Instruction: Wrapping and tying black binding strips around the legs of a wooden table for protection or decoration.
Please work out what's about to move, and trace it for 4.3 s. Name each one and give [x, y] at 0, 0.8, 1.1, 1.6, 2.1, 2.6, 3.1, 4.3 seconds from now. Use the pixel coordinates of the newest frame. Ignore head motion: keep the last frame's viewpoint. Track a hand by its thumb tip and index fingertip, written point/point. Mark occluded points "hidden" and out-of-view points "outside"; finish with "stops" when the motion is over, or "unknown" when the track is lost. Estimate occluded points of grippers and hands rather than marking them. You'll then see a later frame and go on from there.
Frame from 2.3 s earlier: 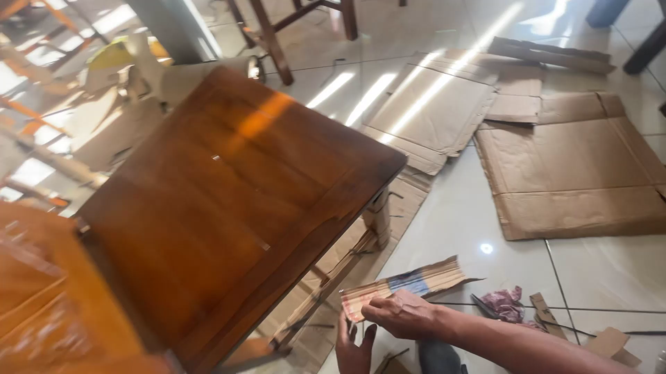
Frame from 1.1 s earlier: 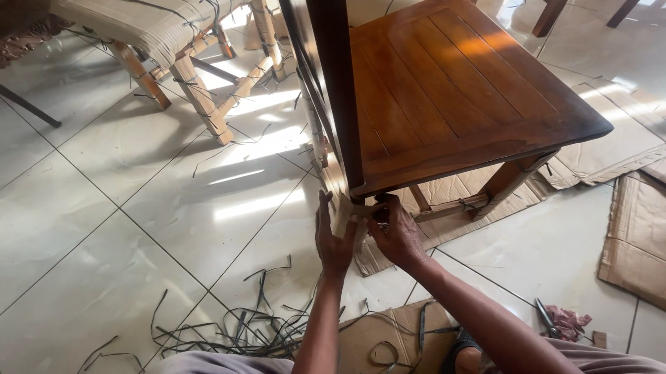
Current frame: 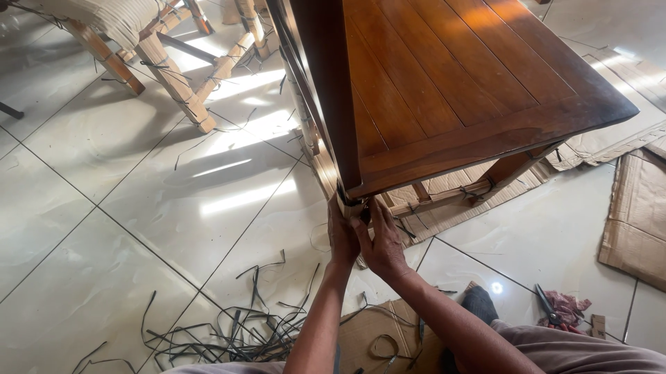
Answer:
left hand: [365, 210]/[342, 188] [361, 202]/[356, 184] [364, 198]/[353, 184] [368, 204]/[354, 187] [366, 203]/[353, 188] [365, 204]/[353, 189] [365, 200]/[353, 189] [361, 205]/[347, 197]
right hand: [352, 222]/[367, 194] [343, 216]/[357, 199] [343, 216]/[354, 204] [373, 221]/[370, 208] [355, 229]/[360, 209] [351, 235]/[355, 218] [351, 233]/[356, 225] [363, 285]/[361, 280]

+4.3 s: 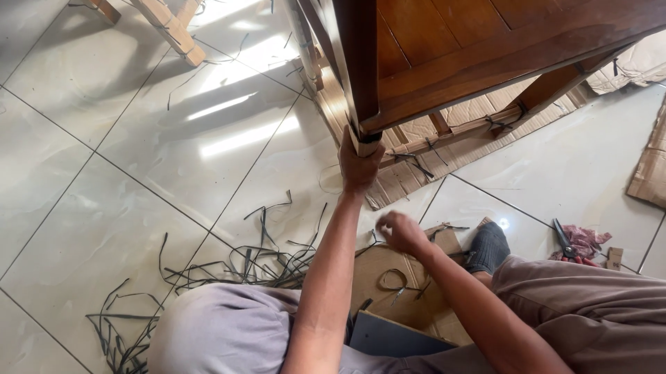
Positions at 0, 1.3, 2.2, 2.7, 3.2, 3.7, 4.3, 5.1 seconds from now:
brown cardboard wrapping piece: [365, 149] [359, 154] [356, 148] [359, 144] [354, 156] stops
black binding strip: [430, 278] [438, 269] [442, 201] [419, 190] [405, 183] [392, 194] [381, 194] [387, 203]
left hand: [383, 144]/[368, 136] [385, 149]/[364, 138] [381, 144]/[361, 135] [390, 147]/[365, 126] [380, 160]/[322, 126] [392, 184]/[390, 183] [371, 184]/[364, 182] [384, 192]/[378, 193]
right hand: [381, 232]/[379, 226] [454, 244]/[467, 241] [437, 190]/[438, 188] [416, 176]/[416, 165] [401, 168]/[398, 166] [388, 194]/[390, 193] [390, 198]/[392, 202] [383, 212]/[391, 212]

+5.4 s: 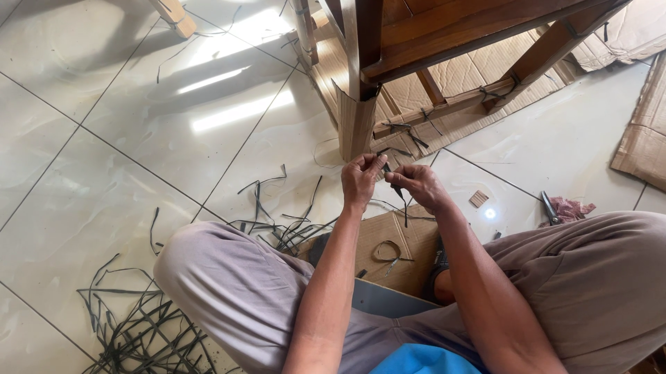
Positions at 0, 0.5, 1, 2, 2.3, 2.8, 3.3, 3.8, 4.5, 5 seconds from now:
brown cardboard wrapping piece: [356, 124] [356, 124] [356, 124] [367, 109] [367, 110] [366, 107] [368, 104] [368, 105] stops
black binding strip: [389, 171] [382, 170] [386, 168] [418, 149] [411, 117] [398, 131] [340, 97] [336, 102] [338, 124] [353, 132]
left hand: [386, 157]/[381, 163] [368, 147]/[369, 150] [380, 152]/[377, 154] [384, 108]/[367, 90] [385, 108]/[367, 91] [387, 102]/[368, 92] [382, 109]/[368, 80] [346, 100]/[348, 83] [340, 116]/[342, 119] [352, 126]/[356, 130]
right hand: [383, 178]/[390, 183] [388, 179]/[392, 185] [384, 162]/[384, 162] [423, 125]/[427, 126] [389, 100]/[397, 98] [384, 84]/[375, 86] [341, 118]/[359, 98] [349, 117]/[362, 98] [348, 117]/[367, 103] [356, 120]/[379, 105]

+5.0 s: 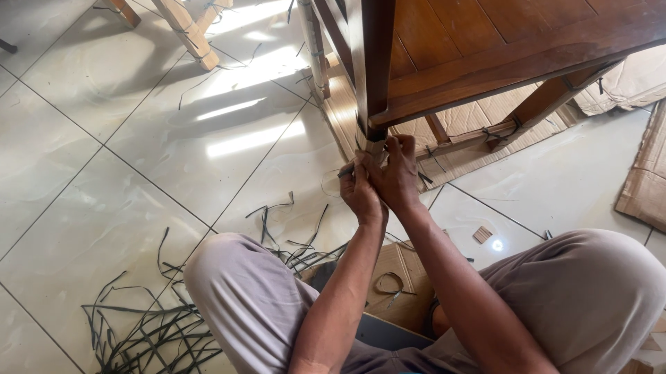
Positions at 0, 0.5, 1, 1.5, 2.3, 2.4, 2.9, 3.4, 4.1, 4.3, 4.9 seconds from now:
black binding strip: [356, 166] [376, 163] [380, 164] [377, 165] [371, 168] [371, 167] [370, 165] [372, 162] [376, 160] [373, 159] [369, 163]
left hand: [356, 161]/[359, 165] [370, 161]/[366, 167] [375, 164]/[373, 168] [372, 167]/[373, 169] [378, 173]/[376, 176] [376, 175]/[375, 175] [368, 173]/[368, 172] [367, 161]/[368, 162] [370, 161]/[369, 161] [371, 166]/[369, 160] [366, 170]/[366, 166]
right hand: [359, 156]/[381, 144] [380, 166]/[382, 166] [373, 180]/[372, 182] [386, 172]/[382, 173] [365, 162]/[369, 164] [369, 162]/[370, 166] [375, 165]/[374, 163] [373, 167]/[374, 165] [379, 166]/[381, 159] [377, 166]/[375, 163] [374, 171]/[376, 165]

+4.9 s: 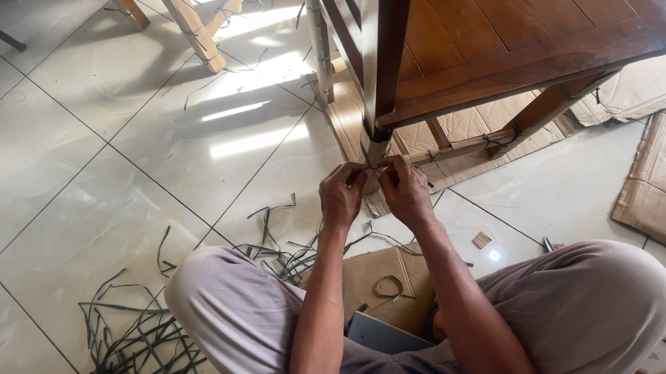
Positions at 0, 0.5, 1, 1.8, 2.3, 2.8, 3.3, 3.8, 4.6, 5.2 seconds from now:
left hand: [368, 173]/[368, 169] [355, 150]/[355, 152] [358, 144]/[361, 147] [356, 162]/[365, 151] [356, 164]/[369, 152] [357, 170]/[365, 162] [377, 174]/[375, 170] [373, 175]/[377, 174] [359, 173]/[365, 168] [354, 164]/[361, 155]
right hand: [375, 174]/[378, 167] [381, 172]/[383, 170] [380, 172]/[376, 166] [384, 171]/[374, 166] [384, 174]/[375, 167] [383, 180]/[374, 170] [375, 187]/[371, 188] [370, 167]/[378, 166] [372, 166]/[369, 162] [370, 161]/[367, 157]

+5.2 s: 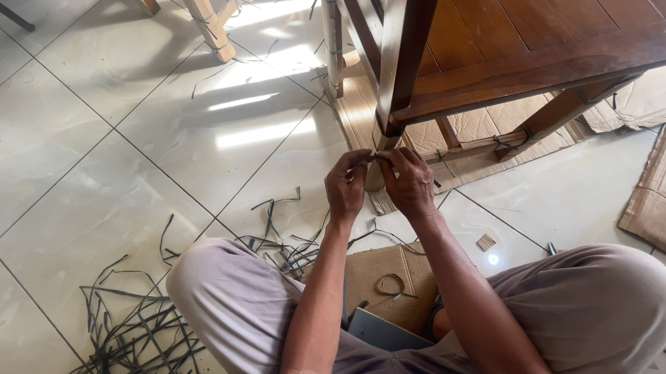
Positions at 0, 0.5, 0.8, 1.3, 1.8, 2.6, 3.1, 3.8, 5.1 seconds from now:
right hand: [379, 160]/[377, 156] [381, 159]/[379, 156] [383, 157]/[385, 157] [380, 156]/[377, 154] [379, 159]/[378, 155] [379, 160]/[376, 157] [383, 160]/[386, 160] [382, 163]/[386, 164] [388, 163]/[388, 171]

